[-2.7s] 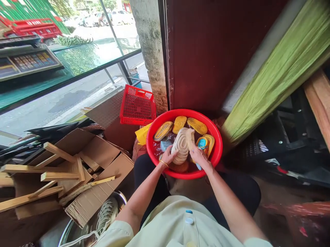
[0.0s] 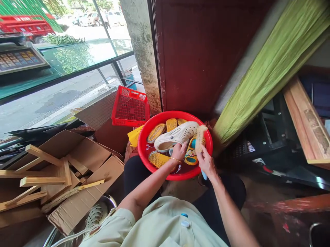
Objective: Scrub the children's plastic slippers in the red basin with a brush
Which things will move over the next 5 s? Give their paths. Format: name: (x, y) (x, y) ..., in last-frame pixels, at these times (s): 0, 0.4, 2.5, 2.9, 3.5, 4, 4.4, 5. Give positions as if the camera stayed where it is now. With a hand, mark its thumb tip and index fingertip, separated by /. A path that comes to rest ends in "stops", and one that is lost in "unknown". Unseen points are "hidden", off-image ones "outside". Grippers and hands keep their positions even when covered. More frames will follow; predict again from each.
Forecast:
scrub brush with blue handle: (201, 150) (176, 152) (195, 157) (193, 158) (194, 150) (193, 148) (192, 146) (185, 136)
cream-white clog: (176, 137) (173, 146) (172, 134) (172, 139) (170, 135) (175, 135) stops
yellow slipper with green dinosaur: (160, 161) (160, 161) (160, 161) (160, 161) (160, 161) (161, 168) (169, 148) (175, 139)
left hand: (188, 144)/(189, 140) (182, 159)/(183, 157) (175, 132)/(172, 138) (173, 149)/(173, 148) (166, 144)/(167, 138) (170, 173)/(171, 160) (169, 155)/(169, 144) (170, 139)/(172, 138)
right hand: (199, 153)/(200, 145) (181, 161)/(175, 152) (193, 155)/(193, 151) (190, 155)/(191, 152) (191, 152)/(192, 146) unknown

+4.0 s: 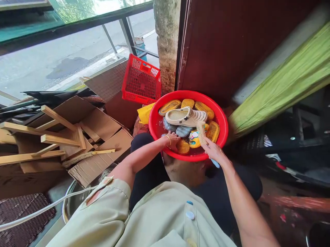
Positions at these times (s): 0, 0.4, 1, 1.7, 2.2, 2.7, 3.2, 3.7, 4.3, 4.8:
scrub brush with blue handle: (206, 133) (205, 131) (201, 120) (207, 126) (188, 135) (191, 133) (193, 137) (191, 143) (195, 139) (208, 144)
yellow slipper with green dinosaur: (179, 146) (191, 127) (191, 122) (197, 120) (195, 119) (193, 118) (191, 117) (186, 113) (186, 111) (195, 120)
left hand: (178, 154)/(180, 142) (181, 136)/(181, 126) (184, 121)/(185, 121) (191, 125)/(186, 118) unknown

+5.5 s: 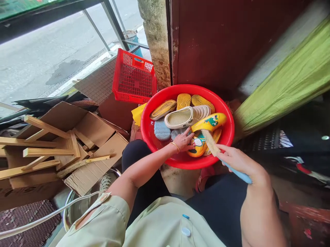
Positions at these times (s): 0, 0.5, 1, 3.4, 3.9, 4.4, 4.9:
scrub brush with blue handle: (222, 155) (222, 150) (206, 145) (208, 129) (190, 133) (204, 124) (200, 138)
yellow cartoon slipper with white trim: (163, 110) (163, 110) (165, 113) (195, 128) (192, 127) (188, 127) (186, 119)
left hand: (194, 149)/(194, 135) (174, 118)/(172, 114) (167, 117)/(163, 120) (190, 127)/(183, 120) unknown
right hand: (215, 153)/(210, 148) (217, 151)/(213, 140) (202, 148)/(199, 137) (205, 133)/(206, 123) (193, 142)/(189, 132) (207, 135)/(205, 124) (199, 138)/(196, 127)

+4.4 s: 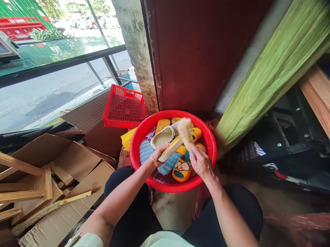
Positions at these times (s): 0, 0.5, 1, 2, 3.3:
scrub brush with blue handle: (189, 143) (188, 156) (194, 143) (188, 149) (173, 152)
yellow cartoon slipper with white trim: (173, 148) (170, 141) (179, 144) (175, 150) (175, 150)
light blue cartoon slipper: (146, 151) (146, 151) (146, 151) (150, 154) (159, 163)
left hand: (170, 144)/(172, 146) (165, 147)/(168, 148) (177, 153)/(179, 143) (156, 148)/(156, 139) (162, 154)/(167, 148)
right hand: (193, 153)/(190, 143) (186, 156)/(183, 146) (192, 151)/(194, 140) (189, 155)/(188, 144) (179, 162)/(174, 152)

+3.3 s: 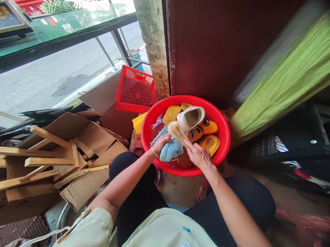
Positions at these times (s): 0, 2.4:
scrub brush with blue handle: (183, 139) (193, 136)
light blue cartoon slipper: (170, 148) (166, 132)
left hand: (173, 140)/(178, 134) (156, 126)/(165, 122)
right hand: (189, 150)/(185, 139) (190, 141)/(191, 131)

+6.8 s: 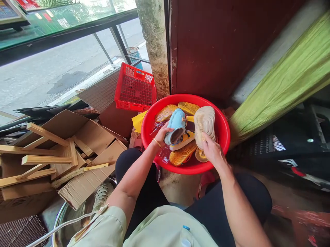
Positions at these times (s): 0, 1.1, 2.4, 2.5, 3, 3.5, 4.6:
scrub brush with blue handle: (203, 141) (186, 146) (206, 143) (207, 141) (214, 139) (212, 140) (204, 140)
yellow cartoon slipper with white trim: (183, 141) (183, 141) (183, 141) (191, 140) (192, 135) (191, 139) (191, 139)
light blue cartoon slipper: (176, 126) (181, 129) (176, 128) (173, 129) (173, 129) (169, 128) (177, 117)
left hand: (174, 131)/(176, 120) (180, 130)/(178, 122) (182, 137)/(182, 127) (189, 145)/(189, 133) (189, 147)/(188, 138) (176, 128)/(173, 123) (171, 130)/(166, 115)
right hand: (201, 143)/(198, 134) (186, 147)/(182, 140) (207, 149)/(204, 141) (209, 148)/(205, 140) (214, 145)/(213, 137) (211, 146)/(209, 138) (205, 145)/(202, 137)

